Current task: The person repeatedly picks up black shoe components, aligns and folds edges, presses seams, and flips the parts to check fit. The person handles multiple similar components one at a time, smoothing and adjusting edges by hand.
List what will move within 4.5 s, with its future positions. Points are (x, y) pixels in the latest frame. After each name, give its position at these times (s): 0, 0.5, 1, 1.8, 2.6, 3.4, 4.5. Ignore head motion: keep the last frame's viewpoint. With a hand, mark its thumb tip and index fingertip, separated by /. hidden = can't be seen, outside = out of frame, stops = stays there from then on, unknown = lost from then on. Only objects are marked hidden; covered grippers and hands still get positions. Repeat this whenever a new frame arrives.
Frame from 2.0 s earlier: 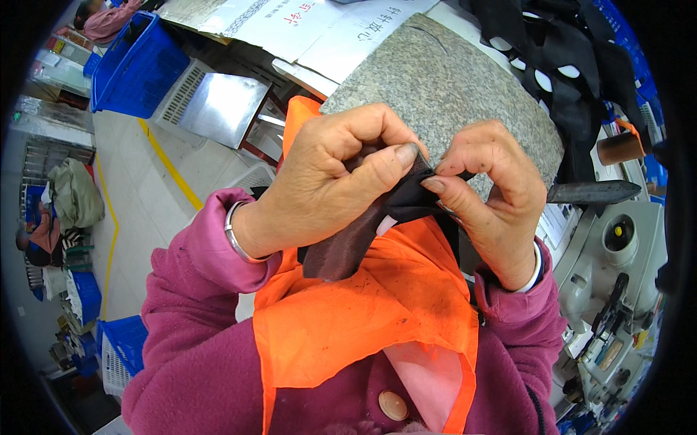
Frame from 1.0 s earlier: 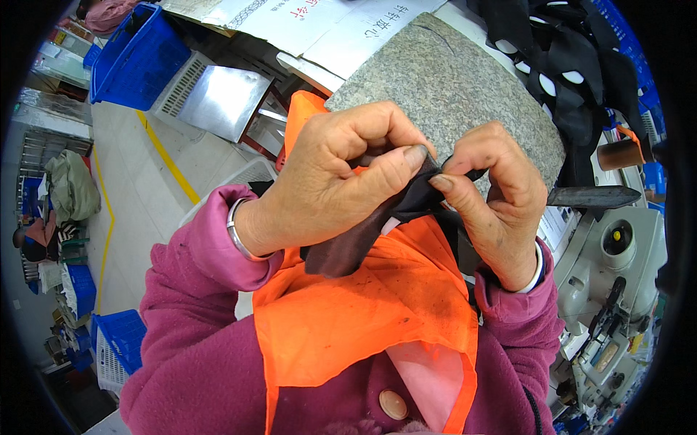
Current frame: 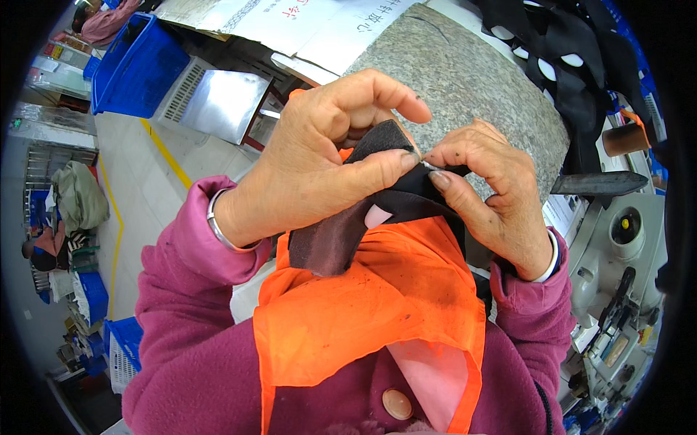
black shoe tongue and upper piece: (390, 198) (396, 205) (400, 211) (435, 194) (423, 175) (421, 199) (425, 202)
left hand: (406, 165)/(414, 124) (399, 170)/(429, 114) (383, 144)/(378, 141) (360, 189)/(378, 120) (404, 112)/(402, 113) (409, 156)/(416, 154) (415, 172)/(428, 172)
right hand: (439, 180)/(438, 162) (447, 178)/(449, 173) (446, 184)/(448, 180) (477, 154)/(469, 155) (475, 181)/(493, 139) (433, 192)/(438, 183) (430, 171)/(434, 164)

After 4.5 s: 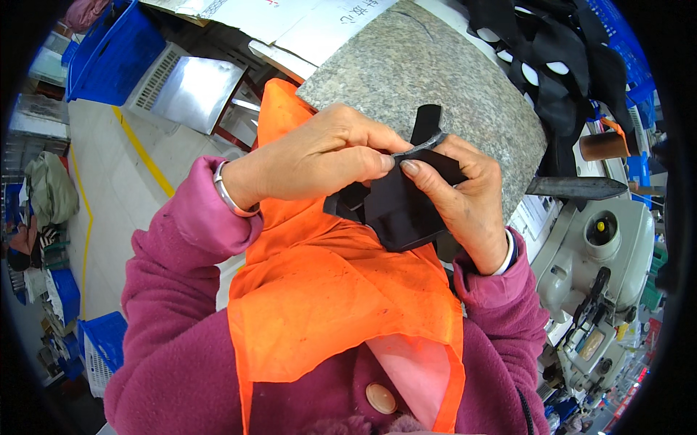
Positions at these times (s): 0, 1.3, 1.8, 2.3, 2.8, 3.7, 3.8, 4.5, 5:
black shoe tongue and upper piece: (403, 199) (392, 198) (396, 197) (398, 198) (400, 201) (399, 190) (399, 190) (417, 156) (422, 158)
left hand: (395, 169)/(408, 169) (389, 134)/(387, 148) (397, 143)/(395, 157) (400, 148)/(401, 161) (407, 153)/(414, 161) (386, 160)/(365, 151) (385, 159)/(364, 151) (401, 90)/(387, 77) (395, 100)/(403, 79)
right hand: (409, 167)/(413, 161) (404, 186)/(403, 176) (410, 168)/(420, 163) (419, 160)/(429, 162) (416, 159)/(433, 147) (450, 136)/(449, 143) (450, 136)/(449, 144) (436, 98)/(439, 105) (434, 118)/(444, 124)

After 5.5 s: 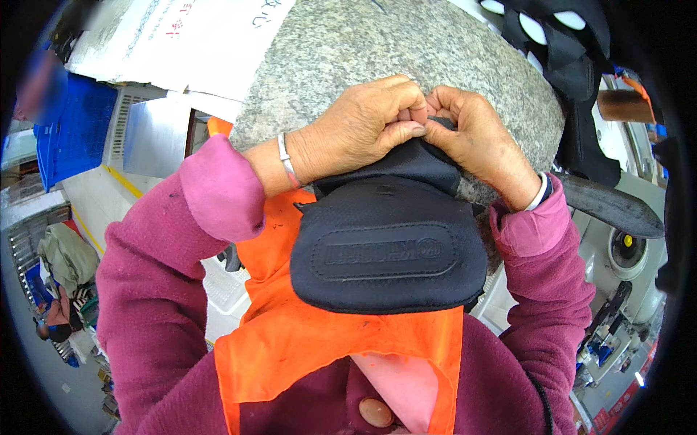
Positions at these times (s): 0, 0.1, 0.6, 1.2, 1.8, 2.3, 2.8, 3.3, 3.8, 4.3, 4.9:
black shoe tongue and upper piece: (390, 207) (386, 208) (378, 197) (370, 206) (381, 204) (383, 208) (379, 209) (381, 211) (393, 204) (404, 219) (409, 172)
left hand: (420, 130)/(417, 118) (416, 137)/(414, 123) (413, 151)/(413, 128) (412, 154)/(411, 127) (413, 172)/(415, 130) (415, 179)/(452, 125) (415, 209)/(467, 128) (434, 178)/(476, 97) (346, 228)/(370, 178) (348, 213)/(363, 206) (365, 220)/(359, 218)
right hand: (418, 128)/(422, 118) (427, 133)/(432, 123) (447, 245)/(452, 230) (427, 231)/(403, 190) (434, 244)/(421, 203) (443, 239)/(425, 207) (441, 246)/(430, 224) (444, 246)/(432, 228) (450, 239)/(437, 222) (425, 84)/(415, 75) (372, 87)/(404, 85)

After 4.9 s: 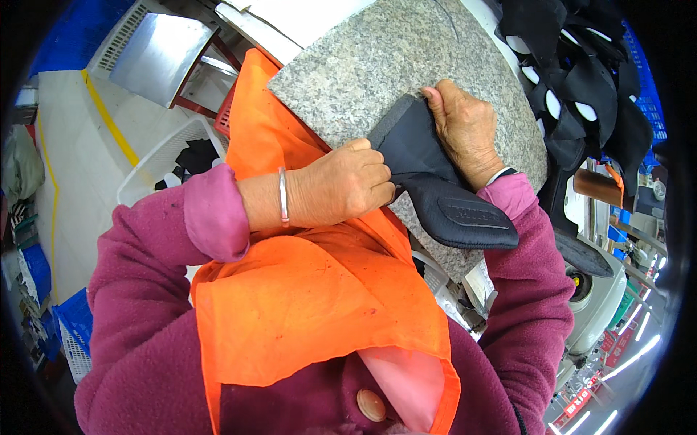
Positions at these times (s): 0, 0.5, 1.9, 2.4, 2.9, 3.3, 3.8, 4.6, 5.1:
left hand: (374, 201)/(370, 197) (367, 203)/(372, 194) (412, 160)/(447, 129) (400, 163)/(446, 131) (393, 160)/(444, 125) (383, 168)/(424, 116) (362, 117)/(389, 61) (428, 151)/(454, 103) (406, 142)/(421, 76)
right hand: (420, 91)/(441, 101) (420, 92)/(443, 101) (443, 242)/(461, 184) (434, 222)/(428, 188) (441, 226)/(441, 194) (442, 233)/(443, 206) (462, 245)/(470, 221) (413, 160)/(432, 110) (445, 212)/(451, 169)

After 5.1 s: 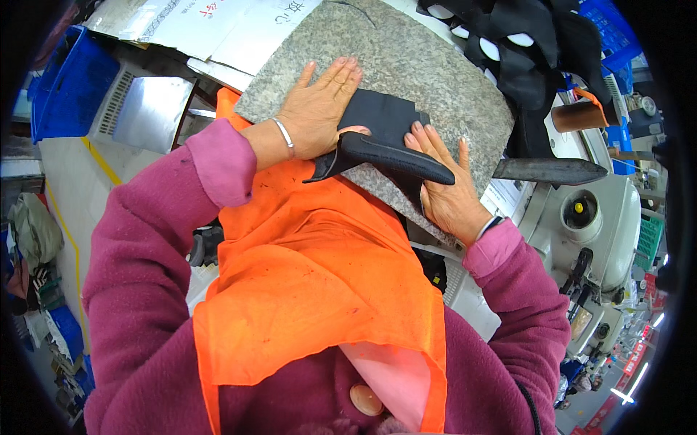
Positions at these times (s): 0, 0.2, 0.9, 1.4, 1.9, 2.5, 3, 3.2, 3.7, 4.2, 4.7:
black shoe tongue and upper piece: (381, 141) (381, 135) (487, 332) (434, 298) hidden hidden hidden hidden hidden hidden hidden
black shoe tongue and upper piece: hidden hidden hidden (557, 159) (557, 138) (600, 137) (484, 124) (408, 161) (373, 173) (367, 199) (360, 221)
left hand: (362, 128)/(357, 69) (338, 115)/(335, 64) (426, 127)/(439, 100) (464, 148)/(483, 121) (526, 104)/(539, 98) (565, 80)/(567, 76) (361, 100)/(376, 83) (306, 161)/(317, 136) (353, 191)/(332, 177) (357, 216)/(335, 203) (347, 242)/(327, 251)
right hand: (420, 181)/(410, 139) (430, 196)/(434, 153) (487, 355)/(488, 355) (448, 325)/(448, 326) (470, 288)/(471, 286) (479, 267)/(480, 265) (493, 183)/(528, 157) (420, 152)/(471, 91) (393, 158)/(406, 136) (378, 182)/(379, 166) (362, 207)/(364, 198)

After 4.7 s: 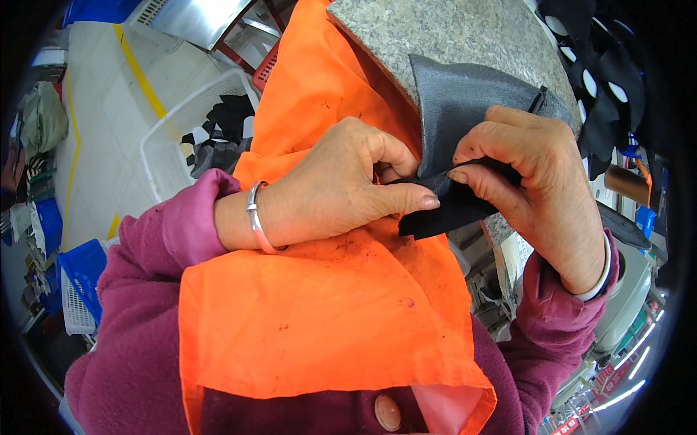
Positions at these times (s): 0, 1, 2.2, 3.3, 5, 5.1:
black shoe tongue and upper piece: (452, 185) (437, 204) (439, 189) (433, 181) (430, 197) (430, 202)
left hand: (429, 203)/(395, 205) (410, 217)/(411, 206) (418, 187)/(416, 174) (416, 175)/(427, 147) (413, 133)/(441, 132) (418, 143)/(442, 134)
right hand: (465, 171)/(474, 161) (439, 183)/(460, 170) (451, 164)/(472, 154) (455, 141)/(450, 130) (452, 143)/(456, 138) (452, 143)/(456, 139)

